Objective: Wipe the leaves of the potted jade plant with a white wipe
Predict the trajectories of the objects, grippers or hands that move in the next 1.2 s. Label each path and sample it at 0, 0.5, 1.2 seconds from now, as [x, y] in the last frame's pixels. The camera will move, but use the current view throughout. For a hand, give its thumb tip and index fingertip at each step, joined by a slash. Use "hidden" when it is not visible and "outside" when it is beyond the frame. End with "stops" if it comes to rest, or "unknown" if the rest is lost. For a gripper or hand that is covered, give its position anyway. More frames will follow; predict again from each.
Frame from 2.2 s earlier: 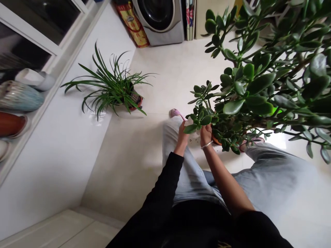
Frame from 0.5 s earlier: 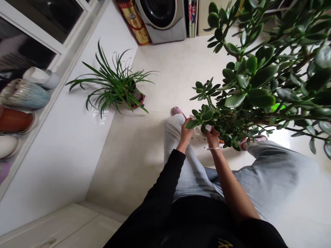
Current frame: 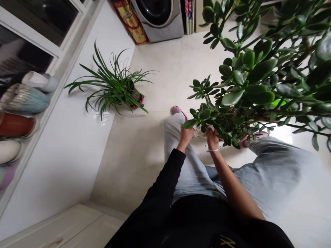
right hand: [209, 128]/[207, 126] [210, 136]/[209, 134] [203, 128]/[206, 127]

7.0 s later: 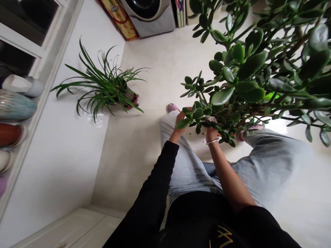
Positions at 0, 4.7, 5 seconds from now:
left hand: [189, 111]/[188, 109] [187, 126]/[177, 117] [189, 127]/[183, 121]

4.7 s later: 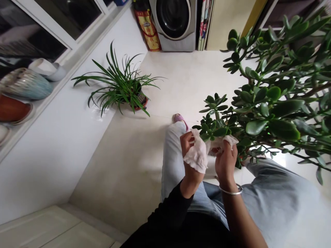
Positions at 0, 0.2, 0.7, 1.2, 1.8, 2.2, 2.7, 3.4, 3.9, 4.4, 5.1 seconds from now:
white wipe: [197, 154] [200, 151] [208, 156] [210, 162] [218, 168] [215, 167] [214, 168] [214, 166] [213, 165] [215, 166] [216, 167]
white wipe: [226, 143] [229, 142] [233, 147] [240, 161] [241, 162] [242, 166] [246, 154] [249, 152] [260, 158] [263, 153] [232, 149]
left hand: [208, 143]/[198, 132] [208, 144]/[204, 136] [217, 150]/[211, 142] [215, 160]/[216, 151] [222, 161]/[222, 158] [219, 160]/[221, 156] [215, 162]/[221, 154] [215, 159]/[221, 153] [215, 159]/[219, 152] [216, 159]/[221, 154] [217, 161]/[225, 153]
right hand: [224, 140]/[222, 136] [224, 139]/[226, 134] [225, 145]/[226, 142] [230, 161]/[225, 158] [229, 159]/[229, 161] [232, 166]/[232, 166] [232, 156]/[237, 147] [241, 151]/[241, 150] [259, 155]/[256, 159] [260, 147]/[255, 150] [244, 149]/[234, 157]

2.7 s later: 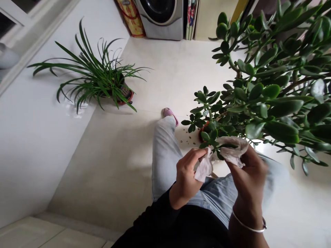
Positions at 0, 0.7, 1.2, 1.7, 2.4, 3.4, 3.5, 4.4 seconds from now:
white wipe: [204, 167] [203, 165] [203, 163] [204, 164] [206, 166] [200, 160] [200, 160] [198, 169]
white wipe: [234, 150] [236, 147] [246, 152] [250, 149] [221, 146] [258, 167] [258, 165] hidden
left hand: [204, 160]/[210, 152] [204, 158]/[210, 151] [204, 157]/[208, 150] [206, 157]/[211, 152] [207, 159]/[215, 151] [206, 154]/[201, 152] [206, 155]/[201, 152] [207, 163]/[204, 161]
right hand: [221, 153]/[226, 143] [229, 147]/[229, 146] [246, 149]/[243, 154] [247, 143]/[242, 146] [232, 147]/[223, 154] [263, 169]/[256, 175] [263, 167]/[258, 172] unknown

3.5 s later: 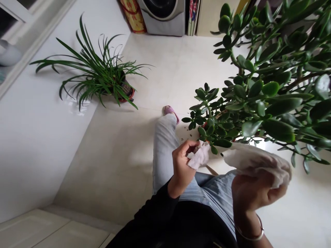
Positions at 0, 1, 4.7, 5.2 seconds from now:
white wipe: [199, 156] [197, 166] [194, 132] [198, 132]
left hand: [206, 152]/[201, 149] [206, 160]/[204, 158] [204, 125]/[201, 124] [213, 132]/[210, 122]

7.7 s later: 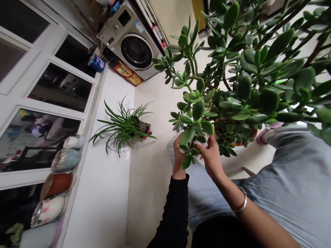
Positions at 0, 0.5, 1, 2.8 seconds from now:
left hand: [191, 137]/[189, 139] [188, 136]/[186, 137] [188, 134]/[186, 133] unknown

